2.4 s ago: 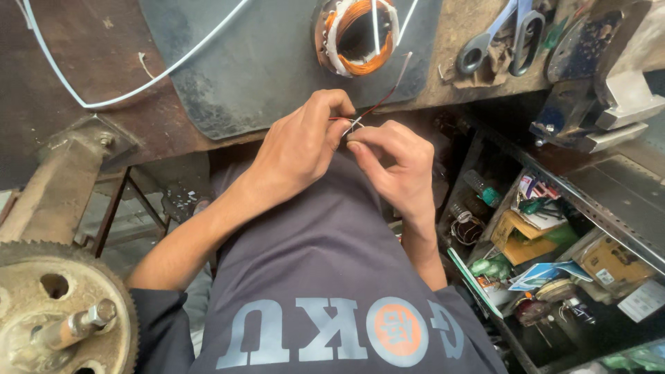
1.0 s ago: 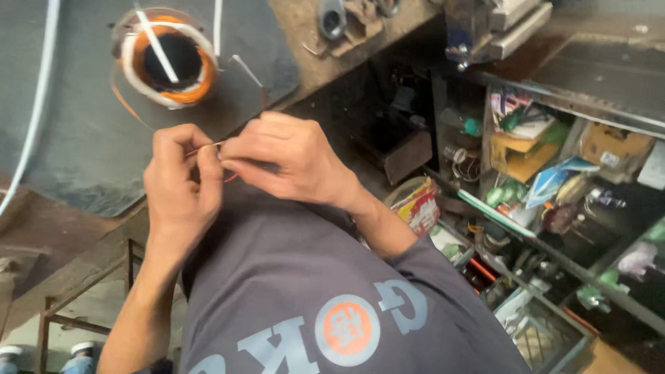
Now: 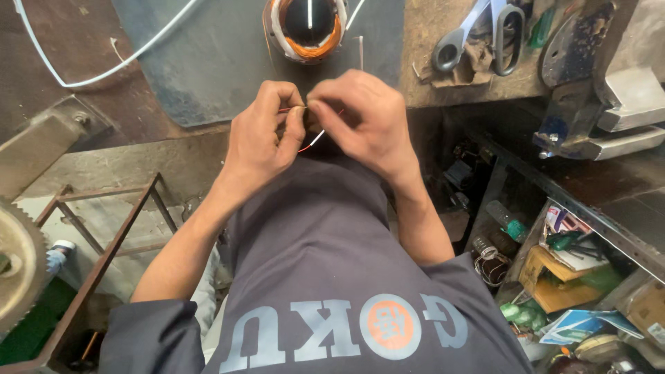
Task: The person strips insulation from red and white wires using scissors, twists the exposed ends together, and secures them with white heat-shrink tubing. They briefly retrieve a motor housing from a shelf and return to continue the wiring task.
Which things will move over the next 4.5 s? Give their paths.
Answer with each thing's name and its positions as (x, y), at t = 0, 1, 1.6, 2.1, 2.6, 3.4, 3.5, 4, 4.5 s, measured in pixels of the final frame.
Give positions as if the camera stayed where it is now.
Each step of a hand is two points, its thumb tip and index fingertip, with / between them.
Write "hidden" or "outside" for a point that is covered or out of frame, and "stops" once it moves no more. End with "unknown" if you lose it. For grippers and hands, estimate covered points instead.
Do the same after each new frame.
red wire: (304, 150) (268, 139) stops
gray finned motor housing: hidden hidden (458, 169) (458, 169) (454, 169) (460, 175) (462, 174) (453, 167) (426, 238)
right hand: (309, 105)/(309, 94) (353, 191)/(356, 188) (448, 191)/(451, 190) (456, 166)/(466, 168) (451, 167)/(458, 167) (454, 180)/(462, 177) (455, 182)/(466, 178) (447, 179)/(459, 170) (436, 238)/(433, 220)

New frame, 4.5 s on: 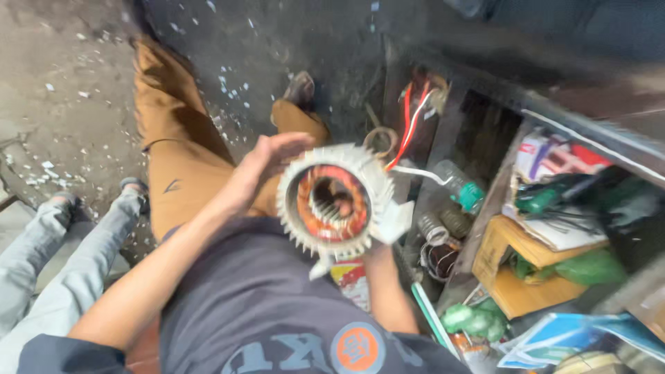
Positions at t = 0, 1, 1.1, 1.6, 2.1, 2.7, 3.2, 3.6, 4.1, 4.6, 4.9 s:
gray finned motor housing: (337, 203) outside outside hidden hidden hidden hidden outside hidden outside outside
right hand: (353, 203)/(353, 179) outside outside unknown

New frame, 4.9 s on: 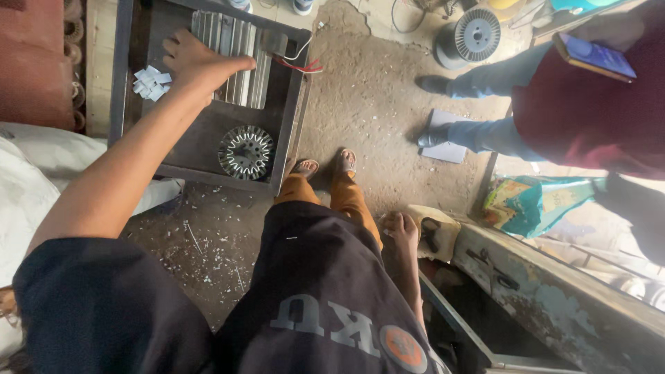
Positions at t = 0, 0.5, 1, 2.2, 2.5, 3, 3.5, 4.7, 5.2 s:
left hand: (254, 61)/(187, 31) (249, 58)/(183, 18) (357, 257)/(376, 250) outside outside outside outside outside outside
right hand: (396, 206)/(387, 207) (350, 243)/(352, 240) (290, 319)/(293, 316) outside outside outside outside outside outside

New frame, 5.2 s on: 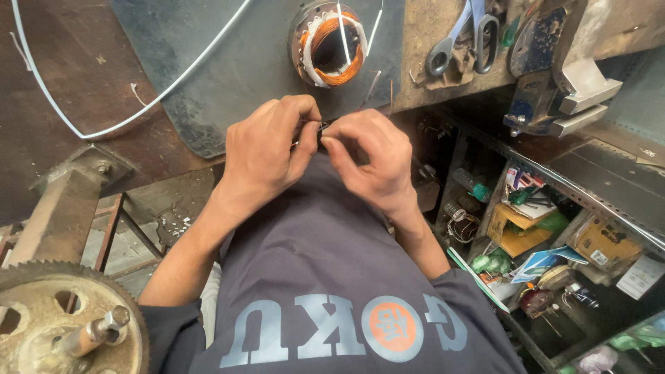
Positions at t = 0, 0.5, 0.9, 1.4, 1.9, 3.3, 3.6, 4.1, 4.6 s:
red wire: (312, 135) (300, 122) (302, 124) (302, 124) (310, 125) (302, 120) (306, 120) (309, 119) (314, 129)
right hand: (327, 132)/(333, 124) (321, 126)/(323, 118) (319, 134)/(323, 127) (320, 126)/(324, 119) (323, 139)/(328, 132) (323, 126)/(327, 120) (326, 129)/(330, 123) (340, 136)/(346, 113) (423, 81)/(424, 65)

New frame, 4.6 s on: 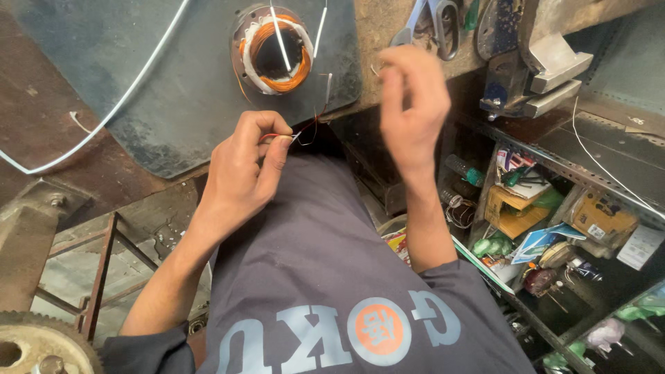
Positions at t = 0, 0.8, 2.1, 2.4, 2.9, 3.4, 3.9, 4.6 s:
red wire: (279, 136) (278, 131) (284, 173) (280, 193) (308, 211) (313, 153) (353, 119) (354, 132)
short white heat-shrink sleeve: (295, 137) hidden (295, 150) (298, 147) (316, 167) (365, 135) (336, 136) (338, 135)
gray-handled scissors: (429, 19) (468, 38) (442, 28) (441, 9) stops
left hand: (289, 138)/(282, 124) (291, 136)/(293, 127) (277, 141)/(287, 120) (266, 131)/(282, 122) (224, 139)/(235, 134) (374, 173)/(355, 154) (324, 156)/(324, 138) (321, 159)/(322, 136)
right hand: (387, 74)/(385, 59) (423, 76)/(493, 25) (414, 67)/(483, 9) (413, 85)/(418, 57) (324, 155)/(302, 141) (371, 138)/(360, 123) (381, 101)/(379, 88) (341, 141)/(330, 115)

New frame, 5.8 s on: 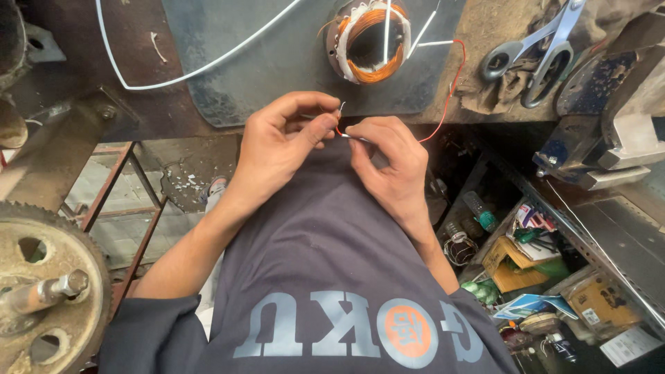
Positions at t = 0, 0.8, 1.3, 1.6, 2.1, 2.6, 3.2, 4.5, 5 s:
red wire: (434, 131) (438, 119) (452, 120) (457, 118) (457, 107) (465, 106) (456, 106) (465, 103) (458, 98)
short white heat-shrink sleeve: (351, 136) (340, 133) hidden hidden hidden hidden (366, 124) (370, 120) (364, 116)
left hand: (326, 118)/(330, 101) (335, 114)/(333, 108) (334, 114)/(335, 112) (334, 115)/(334, 111) (339, 117)/(336, 111) (339, 120)/(342, 110) (345, 118)/(340, 108) (343, 112)/(348, 100) (343, 114)/(350, 99)
right hand: (353, 139)/(353, 127) (351, 117)/(352, 109) (347, 124)/(354, 109) (346, 120)/(352, 109) (346, 123)/(352, 111) (350, 125)/(357, 113) (358, 125)/(366, 113) (361, 126)/(376, 108) (371, 128)/(381, 113)

